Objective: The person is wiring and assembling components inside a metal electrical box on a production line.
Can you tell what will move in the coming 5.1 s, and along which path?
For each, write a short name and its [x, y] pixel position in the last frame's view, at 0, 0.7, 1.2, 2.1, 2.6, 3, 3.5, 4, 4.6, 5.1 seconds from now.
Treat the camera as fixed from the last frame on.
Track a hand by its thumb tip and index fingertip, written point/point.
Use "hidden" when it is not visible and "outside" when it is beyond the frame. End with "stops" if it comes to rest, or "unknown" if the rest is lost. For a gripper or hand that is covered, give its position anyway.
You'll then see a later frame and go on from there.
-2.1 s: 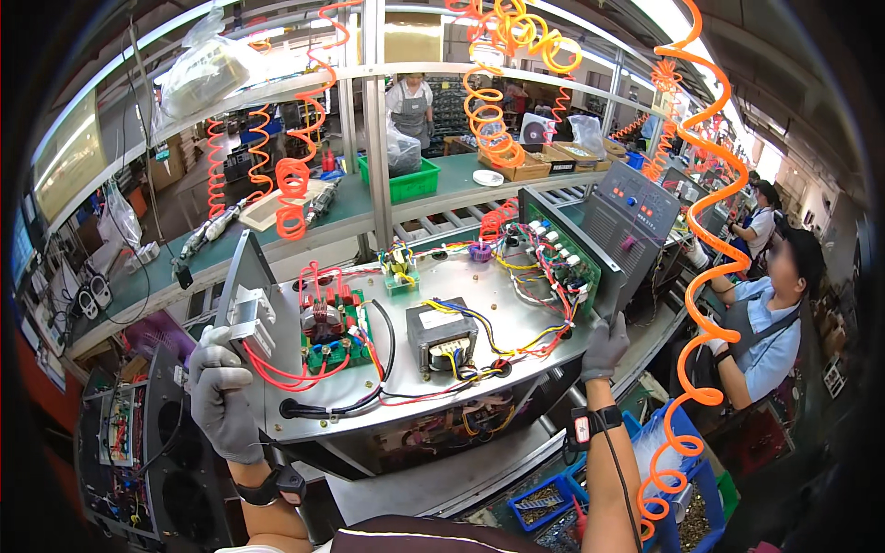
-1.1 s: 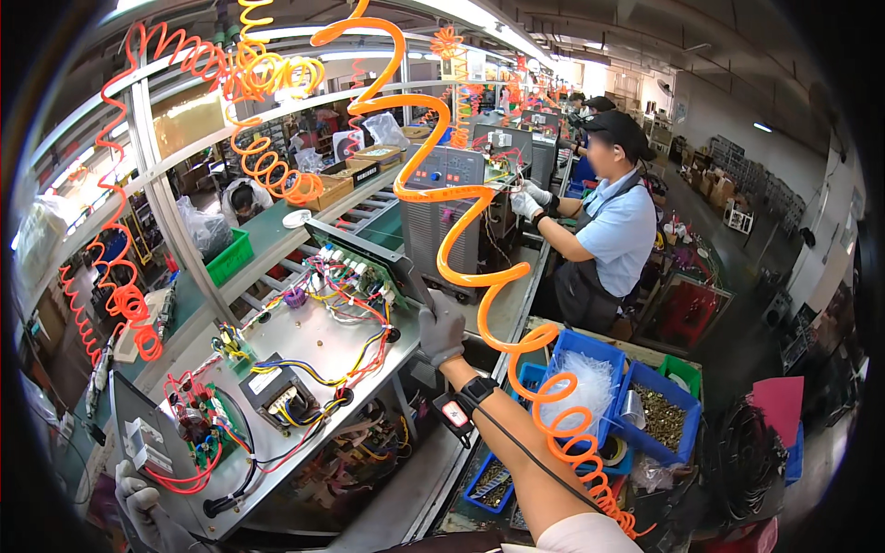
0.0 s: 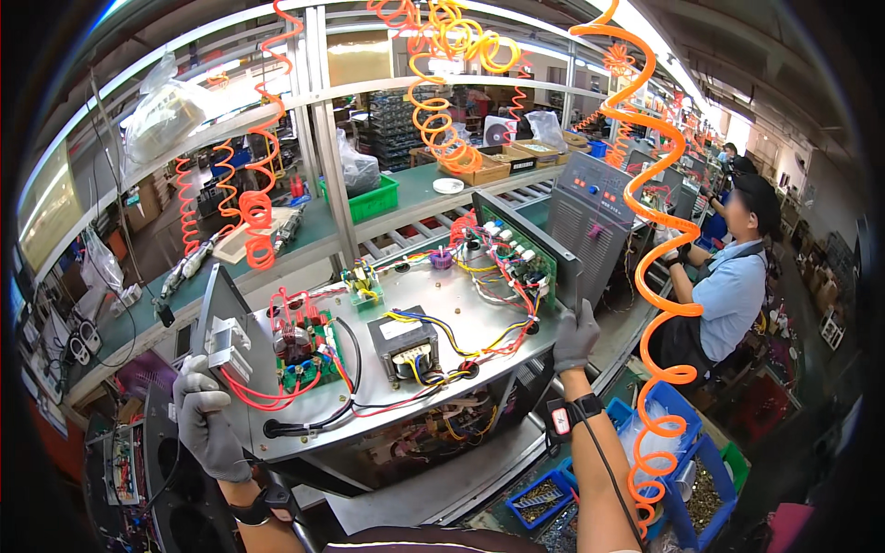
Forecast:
left hand: [218, 400]/[222, 410] [215, 402]/[216, 410] [213, 398]/[217, 405] [218, 400]/[218, 408] [219, 397]/[223, 408] [229, 402]/[229, 410] [235, 393]/[233, 402] [219, 396]/[220, 408] [231, 398]/[225, 406] [233, 394]/[234, 407]

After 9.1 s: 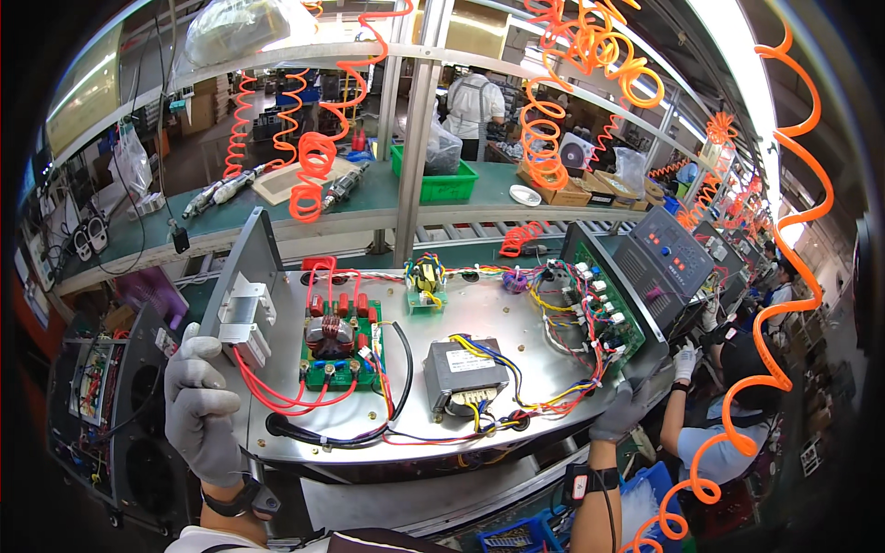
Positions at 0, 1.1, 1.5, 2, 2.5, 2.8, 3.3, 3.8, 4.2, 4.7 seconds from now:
left hand: [235, 397]/[232, 407] [225, 402]/[227, 392] [225, 404]/[229, 392] [225, 401]/[230, 393] [223, 397]/[229, 388] [229, 386]/[226, 396] [233, 399]/[233, 406] [221, 398]/[221, 405] [226, 394]/[225, 403] [230, 391]/[229, 401]

